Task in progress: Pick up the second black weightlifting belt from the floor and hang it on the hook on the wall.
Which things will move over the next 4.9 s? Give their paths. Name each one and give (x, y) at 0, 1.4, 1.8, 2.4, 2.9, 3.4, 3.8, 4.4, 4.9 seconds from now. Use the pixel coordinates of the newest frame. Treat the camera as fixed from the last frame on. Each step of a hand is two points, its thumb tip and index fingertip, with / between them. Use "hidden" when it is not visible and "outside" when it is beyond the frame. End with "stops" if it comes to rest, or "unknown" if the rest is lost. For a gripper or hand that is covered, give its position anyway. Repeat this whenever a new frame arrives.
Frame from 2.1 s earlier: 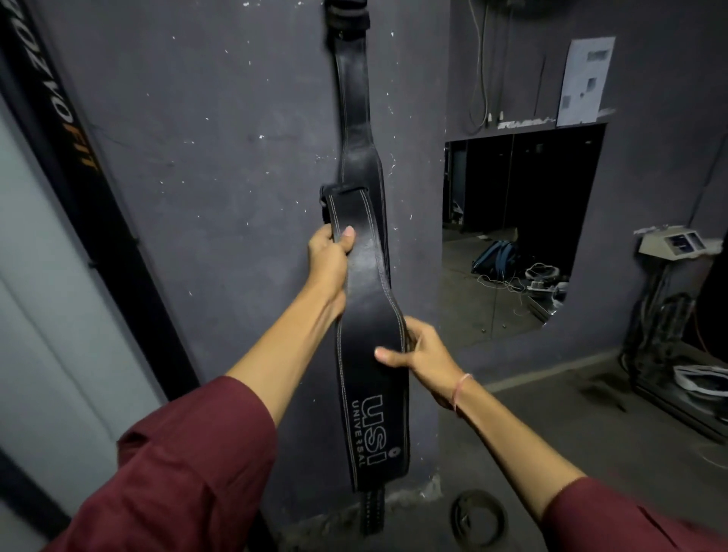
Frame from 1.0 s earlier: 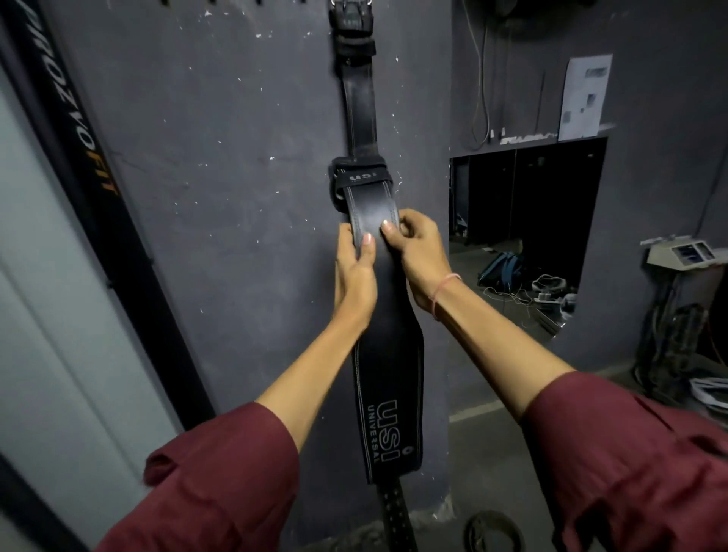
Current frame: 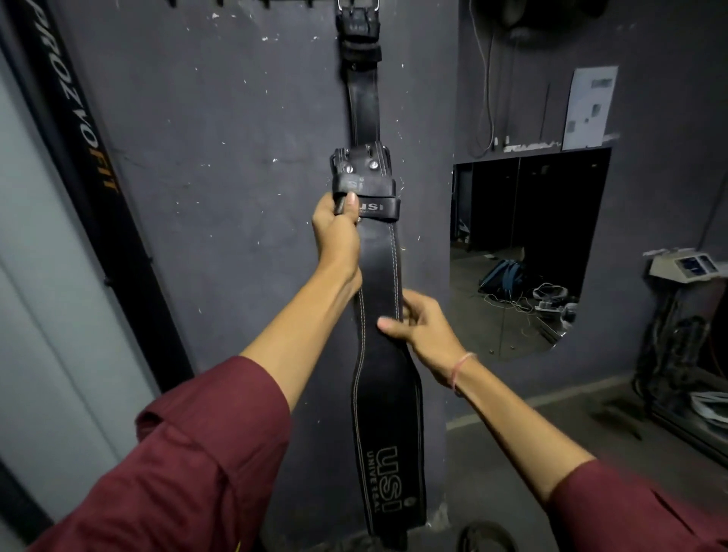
black leather USI weightlifting belt: (388, 410) (380, 414) (370, 409) (371, 405) (356, 326) (338, 219) (330, 197) (335, 224) (343, 235)
left hand: (353, 200)/(359, 198) (351, 216)/(359, 212) (328, 201)/(337, 210) (276, 172)/(291, 198) (278, 126)/(293, 149) (283, 6)/(298, 37) outside/(295, 4) (288, 56)/(294, 69) (310, 222)/(315, 221)
right hand: (380, 325)/(378, 306) (378, 211)/(384, 209) (370, 206)/(367, 201) (333, 181)/(330, 186) (334, 121)/(326, 139) (332, 9)/(332, 36) outside (322, 78)/(333, 38) (343, 235)/(349, 225)

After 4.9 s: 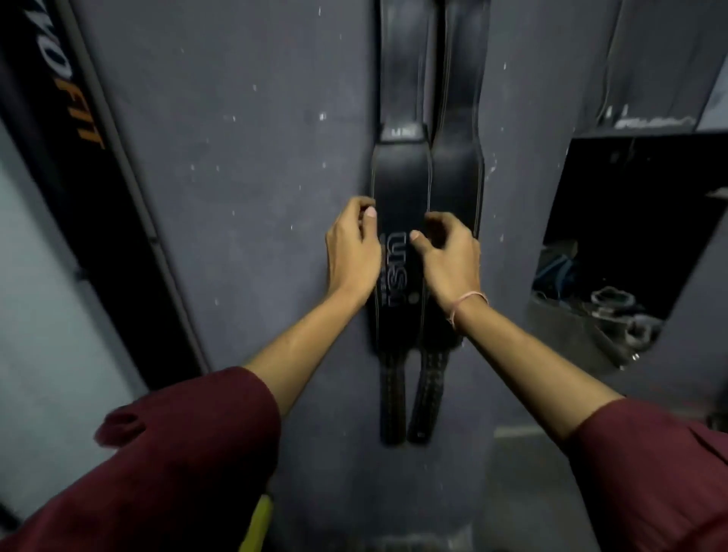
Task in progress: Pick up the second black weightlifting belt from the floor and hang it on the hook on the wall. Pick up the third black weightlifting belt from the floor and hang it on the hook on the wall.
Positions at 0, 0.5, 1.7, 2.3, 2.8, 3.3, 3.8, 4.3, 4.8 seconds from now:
left hand: (367, 210)/(374, 209) (398, 466)/(403, 470) outside outside outside outside (383, 527)/(379, 532) (449, 506)/(445, 478) (384, 293)/(387, 295)
right hand: (413, 234)/(422, 218) (420, 485)/(419, 471) outside outside outside outside outside (459, 473)/(468, 503) (437, 421)/(467, 472)

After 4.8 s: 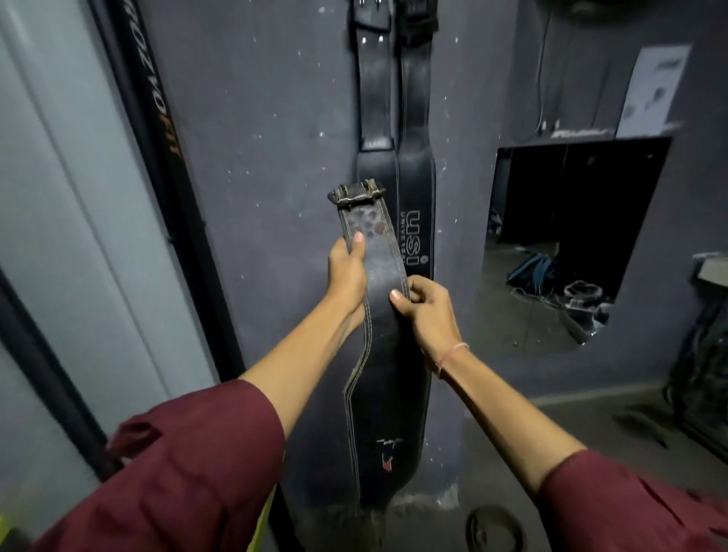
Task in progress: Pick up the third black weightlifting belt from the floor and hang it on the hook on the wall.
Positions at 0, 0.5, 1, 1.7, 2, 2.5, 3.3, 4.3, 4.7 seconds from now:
black weightlifting belt with red logo: (387, 415) (413, 380) (405, 365) (398, 311) (391, 302) (383, 285) (393, 236) (392, 254) (402, 255)
left hand: (363, 227)/(366, 237) (380, 159)/(392, 165) (392, 141)/(402, 163) (376, 190)/(359, 221) (370, 169)/(350, 196) (362, 148)/(355, 163) (389, 229)/(373, 223) (389, 309)/(373, 294) (384, 236)/(386, 250)
right hand: (393, 294)/(404, 305) (403, 277)/(414, 292) (410, 257)/(427, 277) (406, 244)/(411, 225) (403, 250)/(405, 237) (402, 266)/(403, 252) (404, 293)/(417, 255) (401, 249)/(412, 220) (411, 253)/(425, 222)

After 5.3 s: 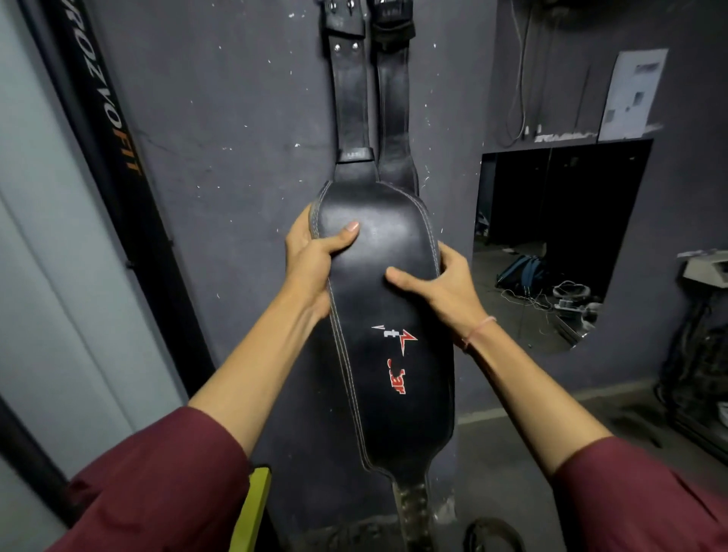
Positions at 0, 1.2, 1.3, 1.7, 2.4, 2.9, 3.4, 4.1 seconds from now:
black weightlifting belt with red logo: (387, 319) (392, 371) (397, 374) (394, 390) (372, 404) (383, 409) (390, 411) (394, 404)
left hand: (361, 233)/(347, 211) (335, 199)/(354, 225) (330, 191)/(356, 214) (365, 172)/(372, 182) (371, 213)/(349, 217) (361, 216)/(344, 212) (370, 272)/(373, 266) (356, 154)/(367, 182)
right hand: (387, 277)/(399, 253) (382, 294)/(383, 237) (387, 303)/(387, 244) (394, 255)/(394, 257) (383, 216)/(388, 232) (380, 217)/(376, 221) (383, 216)/(384, 232) (392, 223)/(383, 226)

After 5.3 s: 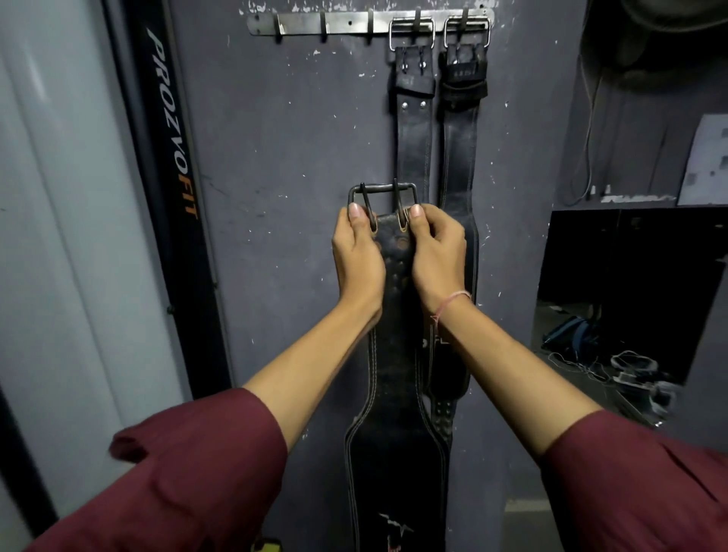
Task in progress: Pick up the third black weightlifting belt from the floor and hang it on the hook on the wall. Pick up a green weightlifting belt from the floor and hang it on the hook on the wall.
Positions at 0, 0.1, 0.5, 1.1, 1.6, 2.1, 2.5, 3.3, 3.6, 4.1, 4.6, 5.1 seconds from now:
black weightlifting belt with red logo: (397, 467) (379, 442) (366, 302) (377, 196) (372, 193) (372, 219) (356, 199) stops
left hand: (353, 203)/(374, 224) (346, 195)/(371, 212) (343, 133)/(359, 148) (343, 9)/(352, 28) (341, 32)/(348, 47) (350, 96)/(351, 102) (377, 241)/(378, 232) outside outside outside outside outside
right hand: (415, 206)/(400, 228) (410, 199)/(393, 214) (402, 139)/(385, 148) (396, 22)/(396, 42) (394, 31)/(391, 39) (382, 104)/(389, 78) (397, 260)/(400, 250) outside outside outside outside outside

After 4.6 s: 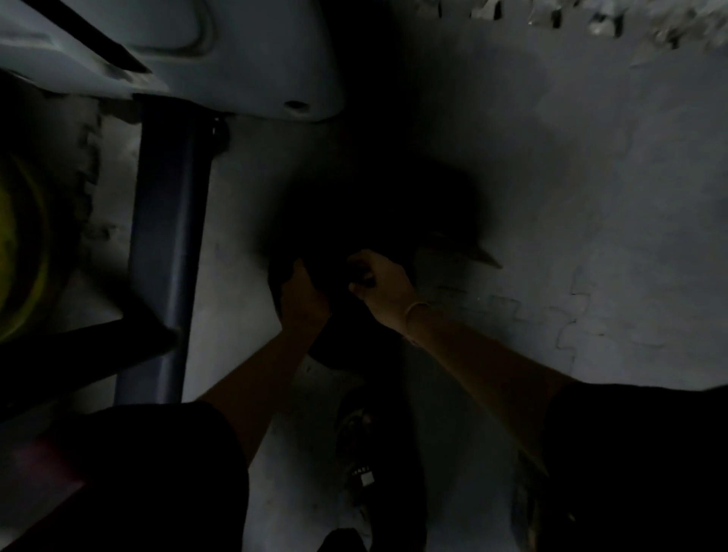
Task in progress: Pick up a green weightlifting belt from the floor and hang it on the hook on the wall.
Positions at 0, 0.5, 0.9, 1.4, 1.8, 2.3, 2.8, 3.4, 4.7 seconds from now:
olive green weightlifting belt: (341, 296) (423, 310) hidden hidden hidden hidden hidden hidden hidden
left hand: (322, 276)/(305, 260) (377, 300)/(386, 259) unknown
right hand: (356, 284)/(352, 262) (468, 225)/(489, 229) unknown

